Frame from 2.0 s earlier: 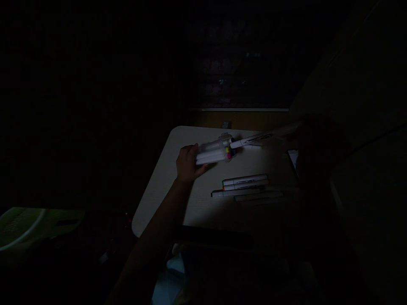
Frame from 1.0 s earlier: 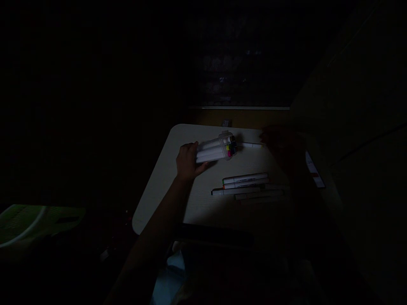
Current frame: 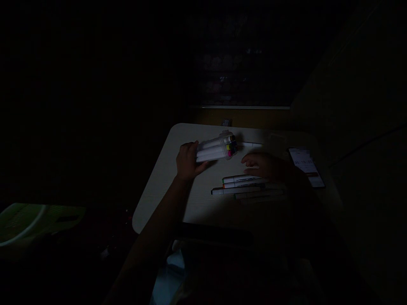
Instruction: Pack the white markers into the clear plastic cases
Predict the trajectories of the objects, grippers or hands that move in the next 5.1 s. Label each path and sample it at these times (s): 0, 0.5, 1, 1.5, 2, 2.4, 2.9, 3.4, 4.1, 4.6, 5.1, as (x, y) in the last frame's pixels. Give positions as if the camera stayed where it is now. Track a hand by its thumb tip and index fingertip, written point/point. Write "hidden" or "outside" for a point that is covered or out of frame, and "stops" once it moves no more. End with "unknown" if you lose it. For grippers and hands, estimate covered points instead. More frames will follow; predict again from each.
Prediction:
white marker with green cap: (245, 178) (244, 178) (242, 174) (244, 163) (256, 147) (258, 149) (265, 143) (273, 130) (246, 137) (240, 140) (216, 142)
right hand: (244, 171)/(241, 165) (236, 178)/(231, 175) (236, 176)/(229, 174) (243, 165)/(234, 161) (256, 151)/(252, 145) (260, 146)/(258, 133) (273, 138)/(277, 119) (290, 129)/(304, 113) (262, 138)/(265, 124) (258, 142)/(255, 129) (258, 141)/(254, 130)

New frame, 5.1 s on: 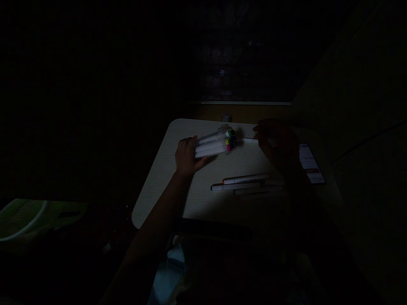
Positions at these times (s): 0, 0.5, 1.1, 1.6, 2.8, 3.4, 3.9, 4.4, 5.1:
white marker with orange cap: (246, 179) (246, 179) (245, 179) (244, 172) (262, 156) (262, 143) (275, 128) (266, 128) (244, 132)
right hand: (259, 137)/(255, 125) (243, 154)/(239, 152) (240, 179)/(233, 172) (243, 172)/(235, 170) (261, 146)/(254, 130) (270, 134)/(269, 118) (289, 124)/(302, 106) (277, 129)/(289, 117) (262, 136)/(265, 116)

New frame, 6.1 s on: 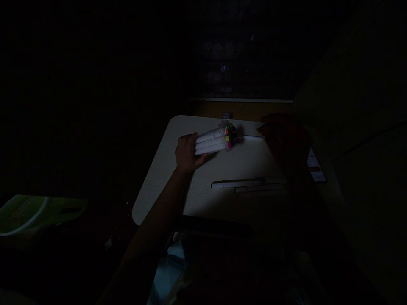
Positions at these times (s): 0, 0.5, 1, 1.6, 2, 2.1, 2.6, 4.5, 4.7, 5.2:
clear plastic marker case: (214, 140) (213, 139) (212, 138) (210, 136) (209, 136) (209, 134) (212, 137) (216, 141) (227, 143) (236, 147)
white marker with orange cap: (212, 134) (212, 133) (210, 132) (207, 130) (206, 129) (205, 128) hidden hidden hidden hidden
clear lid with white handle: hidden hidden hidden hidden hidden hidden hidden (280, 118) (268, 114) (247, 127)
left hand: (209, 156)/(197, 133) (209, 156)/(196, 133) (208, 156)/(195, 132) (206, 154)/(193, 131) (204, 153)/(192, 131) (204, 153)/(191, 130) (203, 154)/(195, 132) (219, 158)/(211, 146) (227, 161)/(220, 148) (236, 164)/(229, 145)
right hand: (266, 131)/(261, 121) (265, 131)/(258, 125) (264, 131)/(257, 126) (262, 133)/(255, 128) (261, 134)/(254, 128) (261, 134)/(254, 128) (255, 137)/(250, 130) (271, 124)/(279, 113) (264, 129)/(274, 109) (248, 141)/(252, 120)

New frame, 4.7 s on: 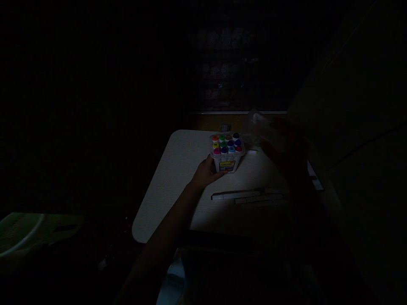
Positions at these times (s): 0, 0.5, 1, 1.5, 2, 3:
clear plastic marker case: (226, 155) (235, 158) stops
clear lid with white handle: (263, 130) (245, 142) (242, 147) stops
left hand: (227, 172)/(220, 160) (236, 175)/(229, 157) (237, 176)/(231, 157) stops
right hand: (260, 143)/(268, 125) (246, 155)/(249, 136) (244, 157)/(244, 141) (249, 162)/(246, 139) stops

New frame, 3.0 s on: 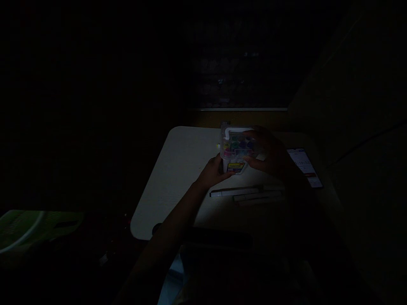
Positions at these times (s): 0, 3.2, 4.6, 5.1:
left hand: (235, 174)/(231, 157) (234, 161)/(230, 133) (240, 164)/(238, 137) (245, 167)/(239, 138)
right hand: (246, 157)/(242, 135) (278, 142)/(280, 142) (251, 160)/(251, 163) (247, 158)/(246, 160)

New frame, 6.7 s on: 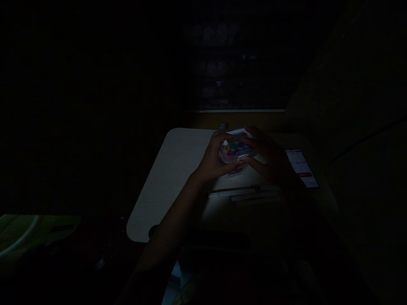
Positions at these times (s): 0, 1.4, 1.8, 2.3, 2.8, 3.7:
clear plastic marker case: (235, 156) (188, 144) (187, 138) (186, 136) stops
clear lid with white handle: (237, 146) (181, 127) (180, 121) (179, 119) (178, 115) (178, 115)
left hand: (243, 166)/(232, 136) (196, 163)/(192, 152) (195, 157)/(191, 147) (195, 154)/(191, 145) (192, 150)/(190, 145) (232, 215)/(238, 180)
right hand: (244, 159)/(239, 140) (245, 158)/(243, 135) (246, 156)/(242, 136) (246, 156)/(242, 138) (245, 157)/(241, 140) (246, 164)/(242, 153)

